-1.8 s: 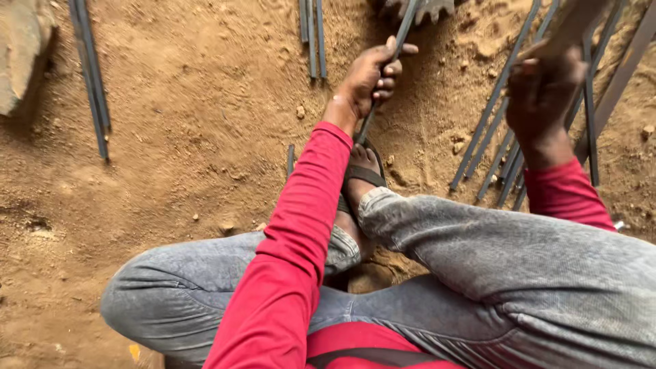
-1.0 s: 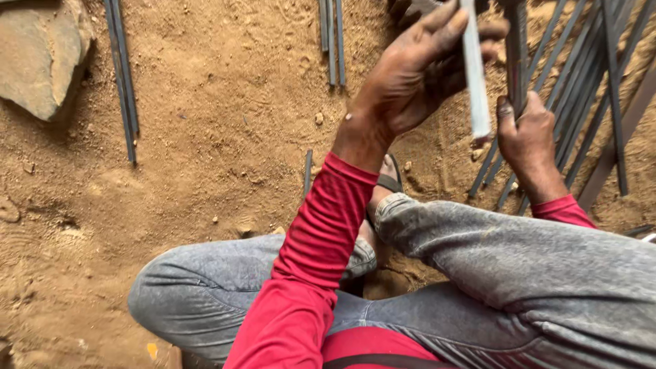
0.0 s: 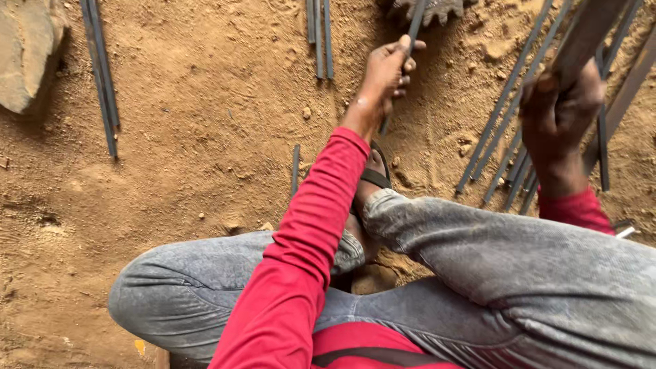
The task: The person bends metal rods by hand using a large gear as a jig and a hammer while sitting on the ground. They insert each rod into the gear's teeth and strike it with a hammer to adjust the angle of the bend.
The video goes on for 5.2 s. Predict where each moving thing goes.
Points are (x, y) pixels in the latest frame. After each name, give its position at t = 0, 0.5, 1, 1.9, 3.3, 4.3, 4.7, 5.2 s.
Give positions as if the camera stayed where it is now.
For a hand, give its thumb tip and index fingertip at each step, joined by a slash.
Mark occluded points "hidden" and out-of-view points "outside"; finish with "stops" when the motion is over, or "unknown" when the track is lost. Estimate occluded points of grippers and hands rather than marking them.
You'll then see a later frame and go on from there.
hammer: (586, 36) (507, 29) (506, 55) (605, 42) (506, 42) (508, 13) (498, 31) (505, 47)
square metal rod: (409, 43) (417, 37) (481, 63) (424, 21) (469, 64) (406, 44) (419, 37) (474, 81)
left hand: (405, 44)/(420, 51) (410, 50)/(419, 51) (449, 28)/(478, 28) (418, 35)/(420, 53) (445, 55)/(486, 50) (369, 128)/(371, 137) (398, 103)/(403, 112) (446, 57)/(477, 58)
right hand: (544, 81)/(536, 89) (500, 90)/(499, 104) (493, 102)/(498, 105) (565, 84)/(548, 103) (490, 90)/(494, 85) (510, 51)/(511, 66) (489, 96)/(493, 106) (491, 100)/(491, 102)

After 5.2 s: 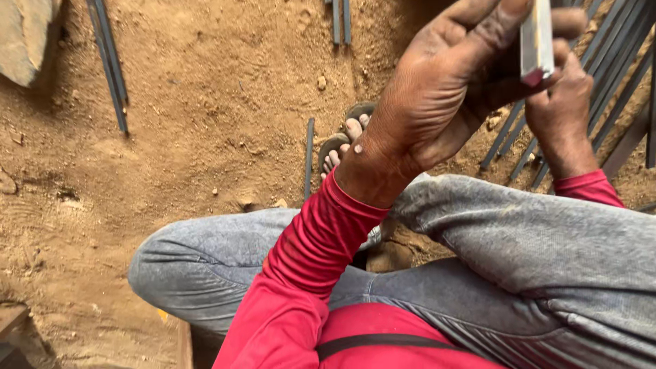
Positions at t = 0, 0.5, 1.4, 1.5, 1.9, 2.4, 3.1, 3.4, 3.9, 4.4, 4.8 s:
hammer: outside (566, 20) outside outside outside outside outside outside outside outside outside
square metal rod: (537, 41) (467, 33) outside outside outside outside stops
square metal rod: outside outside outside outside outside outside outside outside outside (451, 12) (452, 8)
left hand: (498, 13)/(535, 12) (452, 21)/(483, 12) (404, 84)/(407, 105) (405, 82)/(409, 103) (291, 58)/(294, 56) outside outside (366, 42)/(376, 40) (384, 114)/(385, 109) (396, 120)/(398, 126) (397, 107)/(400, 115)
right hand: (537, 65)/(536, 67) (553, 61)/(554, 80) outside/(595, 2) outside/(579, 13) (555, 36)/(560, 42) (557, 35)/(560, 47) (558, 39)/(561, 52) (558, 41)/(560, 46) (545, 47)/(550, 47) (543, 49)/(550, 52) (554, 47)/(558, 49)

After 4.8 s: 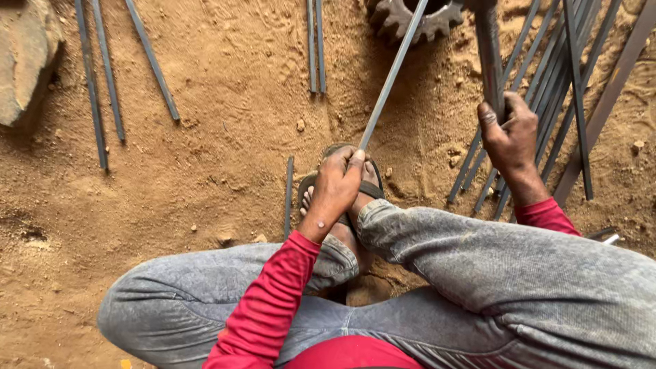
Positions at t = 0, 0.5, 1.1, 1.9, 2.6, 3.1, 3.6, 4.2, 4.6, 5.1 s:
hammer: (489, 49) (507, 32) (570, 21) (591, 14) outside (484, 30) (493, 55) (586, 49) (549, 20) (494, 34)
square metal rod: (393, 75) (383, 73) (397, 62) (396, 60) (402, 49) (432, 63) (460, 89) (411, 40) stops
left hand: (361, 150)/(365, 157) (353, 140)/(349, 145) (362, 143)/(362, 136) (360, 144)/(358, 138) (357, 148)/(355, 132) (422, 107)/(435, 101) (437, 53)/(463, 58) (401, 79)/(410, 83) (389, 93)/(396, 96) (392, 96)/(404, 100)
right hand: (485, 103)/(490, 104) (500, 58)/(502, 67) (561, 64)/(548, 87) (555, 40)/(554, 46) (551, 25)/(545, 24) (483, 96)/(490, 103) (486, 96)/(491, 103) (543, 97)/(532, 101) (528, 66)/(517, 73) (488, 90)/(490, 99)

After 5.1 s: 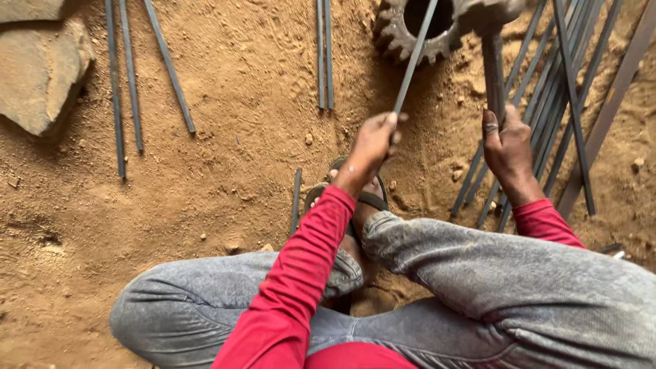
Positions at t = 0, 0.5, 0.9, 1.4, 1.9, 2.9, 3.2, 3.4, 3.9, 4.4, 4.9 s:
hammer: (493, 56) (489, 70) (493, 90) (590, 77) (550, 38) (487, 79) (488, 85) (489, 85) (601, 78) (534, 35) (491, 62)
square metal rod: (414, 59) (468, 95) (462, 94) (419, 48) (410, 66) (470, 92) (467, 95) (466, 95) (413, 57) (411, 62) (431, 64)
left hand: (396, 114)/(409, 117) (443, 78)/(470, 56) (432, 71)/(462, 74) (408, 65)/(417, 79) (386, 118)/(394, 133) (437, 76)/(476, 77) (436, 78)/(481, 74) (433, 86)/(470, 79) (399, 90)/(403, 111) (385, 121)/(389, 141) (414, 82)/(439, 77)
right hand: (489, 108)/(492, 117) (484, 111)/(492, 122) (487, 115)/(492, 127) (535, 116)/(526, 118) (530, 74)/(522, 91) (471, 121)/(478, 113) (474, 119)/(489, 126) (475, 120)/(485, 123) (539, 110)/(522, 119) (517, 75)/(515, 87) (487, 117)/(489, 127)

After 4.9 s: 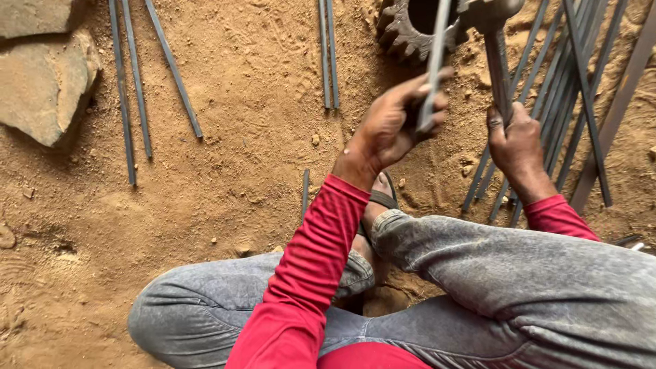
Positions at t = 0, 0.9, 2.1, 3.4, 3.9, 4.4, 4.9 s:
hammer: (496, 56) (505, 90) (495, 63) hidden (483, 88) (513, 66) (587, 67)
square metal rod: (436, 62) (475, 84) (423, 34) (479, 94) (416, 65) (449, 74) (436, 84)
left hand: (419, 80)/(444, 75) (442, 78)/(478, 83) (416, 49)/(405, 82) (449, 80)/(488, 86) (407, 90)/(411, 91) (448, 145)/(443, 150) unknown
right hand: (494, 112)/(497, 123) (495, 119)/(502, 122) (487, 114)/(491, 125) (473, 128)/(476, 129) (473, 132)/(477, 132) (510, 121)/(507, 134) (553, 121)/(550, 135)

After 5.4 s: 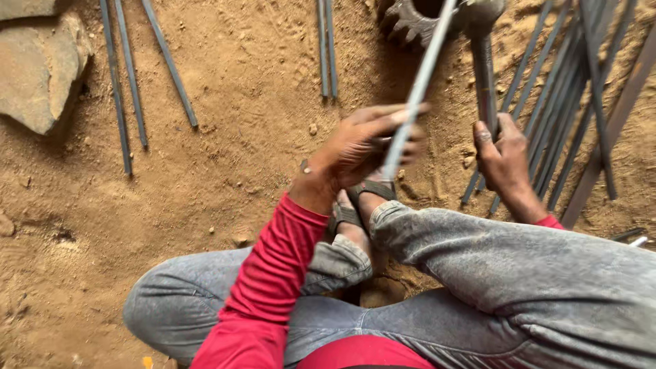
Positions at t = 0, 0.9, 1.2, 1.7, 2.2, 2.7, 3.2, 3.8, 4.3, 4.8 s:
hammer: (483, 64) (562, 78) outside outside (655, 81) (641, 44) (508, 46) (510, 71) (511, 90) (654, 141)
square metal rod: (421, 84) (433, 65) (445, 44) (430, 66) (420, 84) (426, 78) (435, 62) (507, 119) (433, 112) (453, 41)
left hand: (402, 114)/(422, 110) (421, 92)/(421, 89) (432, 65)/(433, 65) (397, 123)/(396, 118) (377, 158)/(375, 152) (375, 161)/(373, 157) (396, 132)/(405, 137) (476, 75)/(506, 78) (425, 109)/(440, 106) (448, 46)/(457, 63)
right hand: (480, 125)/(484, 132) (542, 117)/(528, 127) (597, 129)/(575, 121) (593, 118)/(568, 123) (594, 101)/(568, 113) (566, 85)/(556, 106) (512, 104)/(506, 126) (496, 125)/(492, 130) (512, 117)/(503, 137) (606, 120)/(584, 122)

